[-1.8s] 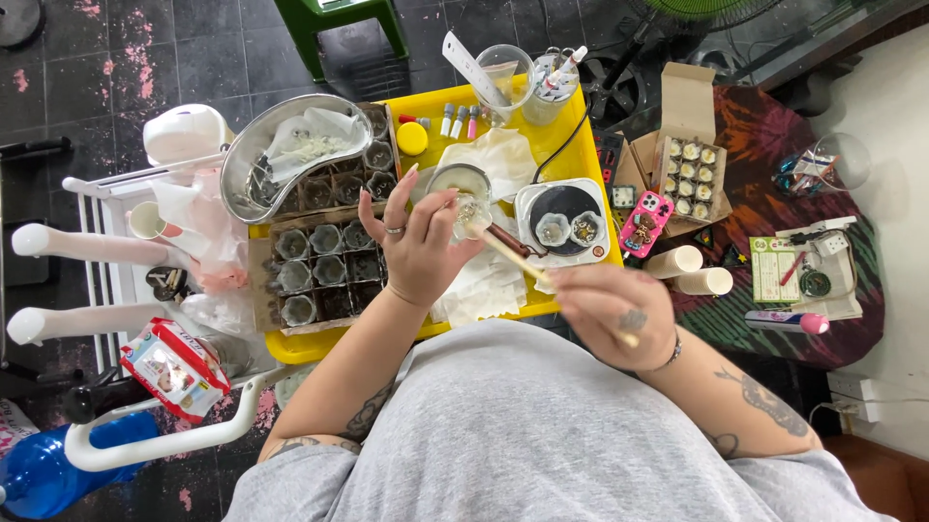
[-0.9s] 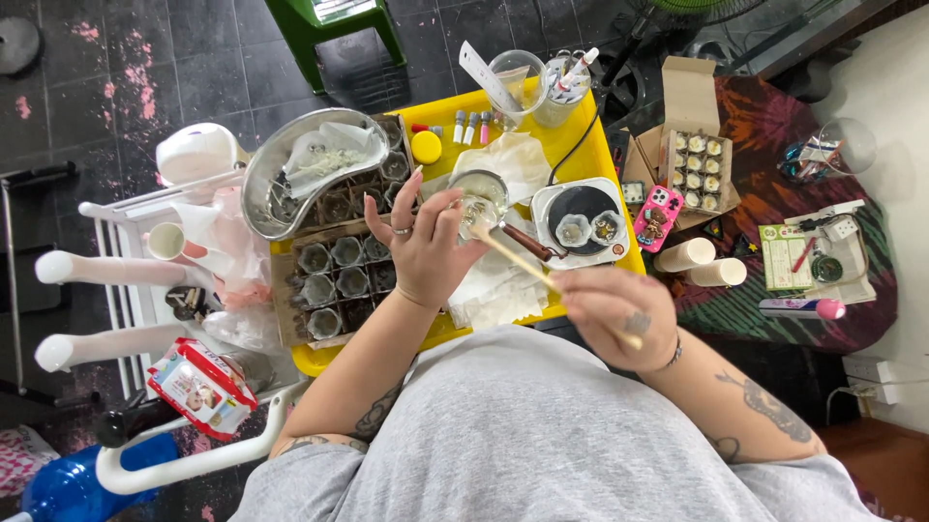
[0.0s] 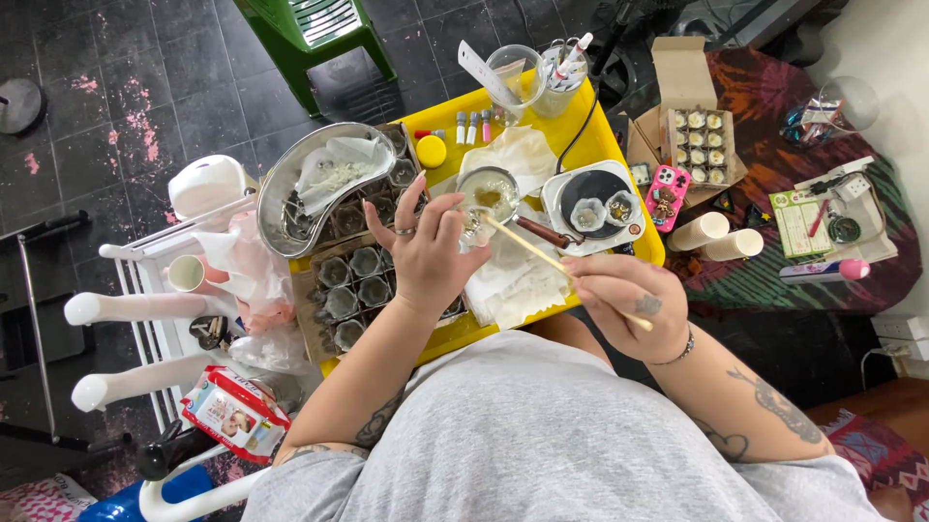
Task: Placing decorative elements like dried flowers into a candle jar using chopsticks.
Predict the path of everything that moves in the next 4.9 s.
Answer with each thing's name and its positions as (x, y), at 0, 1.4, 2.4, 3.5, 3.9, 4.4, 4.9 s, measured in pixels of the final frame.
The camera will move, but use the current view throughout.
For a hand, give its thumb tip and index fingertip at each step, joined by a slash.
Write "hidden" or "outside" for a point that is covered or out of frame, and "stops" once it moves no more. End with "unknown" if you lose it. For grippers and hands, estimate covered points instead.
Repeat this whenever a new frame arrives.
pair of wooden chopsticks: (568, 273) (562, 260) (567, 259) (597, 229) (586, 230) (579, 246) (557, 292)
right hand: (581, 284)/(581, 278) (576, 282)/(577, 274) (580, 286)/(581, 276) (628, 223)/(622, 230) (610, 224)/(612, 228) (601, 250)/(602, 249) (567, 325)/(569, 313)

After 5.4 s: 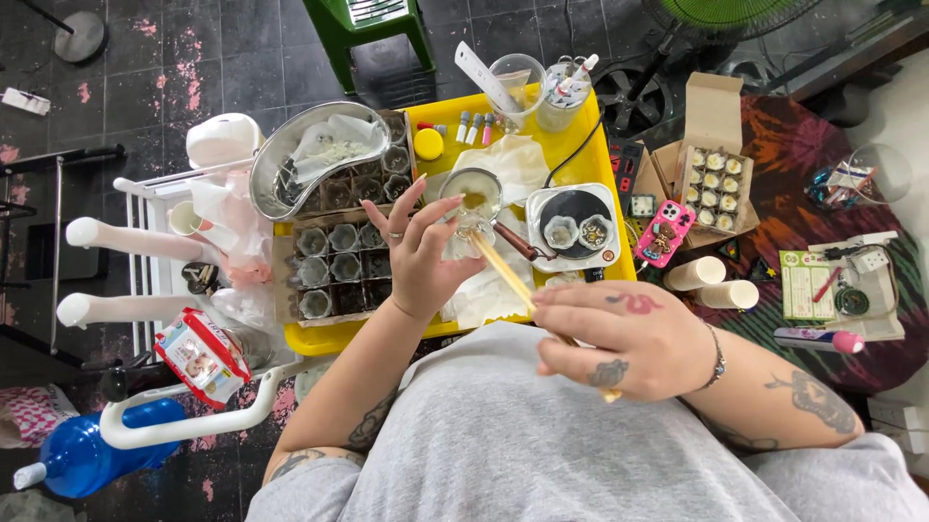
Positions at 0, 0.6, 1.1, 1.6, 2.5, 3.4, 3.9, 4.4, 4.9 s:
pair of wooden chopsticks: (541, 312) (524, 333) (517, 330) (531, 310) (536, 321) (548, 314) (533, 299) (546, 321) (552, 304)
left hand: (494, 254)/(456, 237) (486, 238)/(457, 232) (488, 236)/(455, 234) (491, 249)/(448, 239) (486, 245)/(445, 229) (485, 247)/(442, 232) (488, 245)/(444, 232) (486, 238)/(442, 235) (489, 249)/(442, 236)
right hand: (537, 372)/(548, 344) (549, 396)/(524, 376) (542, 398)/(524, 376) (529, 376)/(535, 348) (522, 373)/(539, 346) (545, 341)/(547, 325) (531, 331)/(537, 313) (540, 346)/(545, 335) (552, 322)/(555, 314)

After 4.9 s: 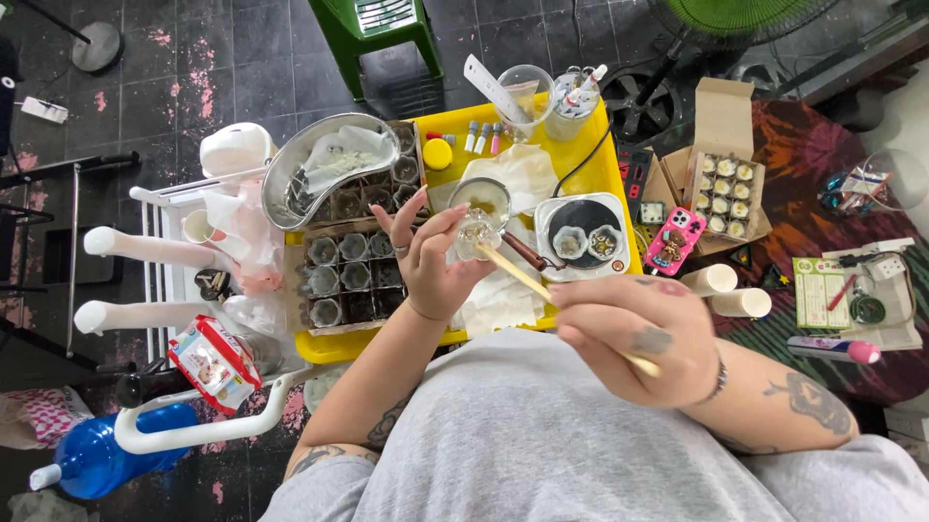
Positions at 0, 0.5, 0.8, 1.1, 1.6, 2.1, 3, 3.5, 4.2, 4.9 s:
small clear glass candle jar: (478, 235) (475, 233) (471, 232) (467, 234) (465, 233) (476, 246) (462, 297) (454, 307) (444, 307) (451, 300)
pair of wooden chopsticks: (565, 306) (560, 305) (567, 296) (569, 294) (556, 274) (595, 255) (588, 262) (581, 259) (565, 254) (572, 276)
left hand: (500, 252)/(454, 240) (498, 246)/(453, 239) (495, 239)/(449, 239) (494, 239)/(448, 238) (497, 246)/(444, 240) (493, 262)/(458, 235) (464, 322)/(467, 284) (451, 334)/(463, 299) (438, 331)/(449, 301) (446, 327)/(452, 289)
right hand: (565, 324)/(568, 316) (569, 312)/(574, 302) (587, 292)/(587, 289) (596, 287)/(592, 286) (577, 270)/(583, 267) (619, 244)/(617, 255) (639, 262)/(621, 266) (641, 237)/(622, 243) (625, 215)/(610, 228) (629, 253)/(614, 260)

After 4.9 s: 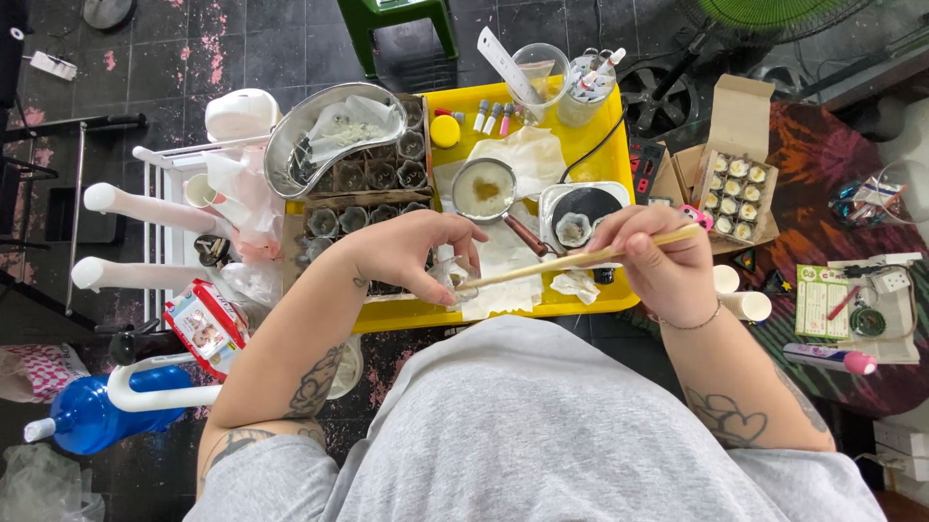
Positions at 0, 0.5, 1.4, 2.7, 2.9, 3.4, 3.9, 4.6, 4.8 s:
small clear glass candle jar: (454, 277) (457, 278) (475, 298) stops
pair of wooden chopsticks: (578, 260) (586, 259) (613, 221) (625, 229) (634, 228) (632, 229) (628, 228) (625, 237) (623, 219)
left hand: (448, 303)/(456, 267) (446, 301)/(460, 265) (458, 307)/(522, 296) (460, 309)/(498, 302) (460, 308)/(521, 294) (462, 306)/(507, 298) (466, 306)/(508, 296) (460, 306)/(530, 304) (457, 309)/(503, 309)
right hand: (637, 240)/(621, 246) (644, 247)/(628, 255) (675, 195)/(658, 208) (677, 207)/(661, 221) (695, 207)/(673, 221) (693, 206)/(673, 222) (688, 207)/(667, 223) (688, 225)/(667, 236) (689, 199)/(670, 215)

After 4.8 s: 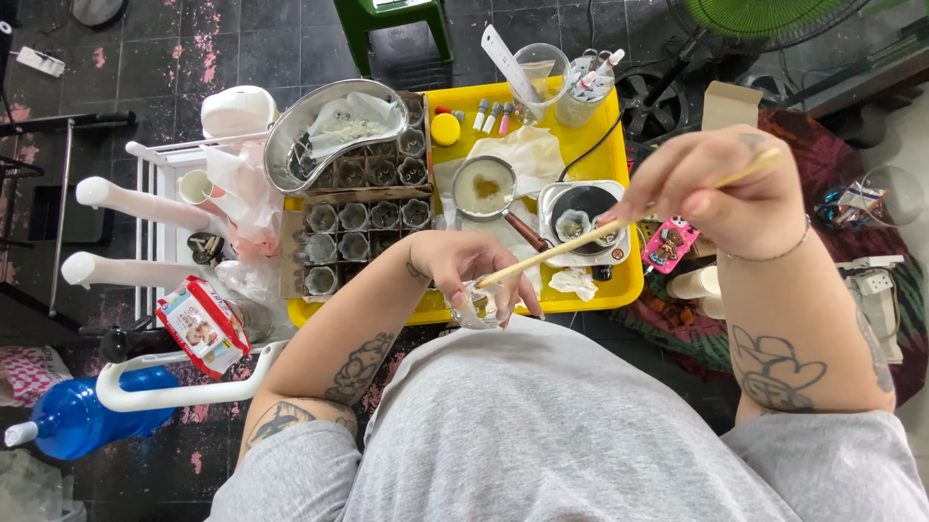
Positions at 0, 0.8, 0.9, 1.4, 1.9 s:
small clear glass candle jar: (479, 304) (478, 296) (480, 296) (480, 290) (469, 279)
pair of wooden chopsticks: (626, 220) (630, 233) (631, 238) (627, 245) (601, 251)
left hand: (458, 309)/(502, 310) (458, 304)/(495, 297) (461, 308)/(491, 294) (465, 307)/(494, 288) (455, 293)/(478, 277)
right hand: (691, 201)/(672, 217) (680, 223)/(667, 232) (673, 229)/(665, 239) (659, 247)/(653, 249) (642, 250)/(633, 253)

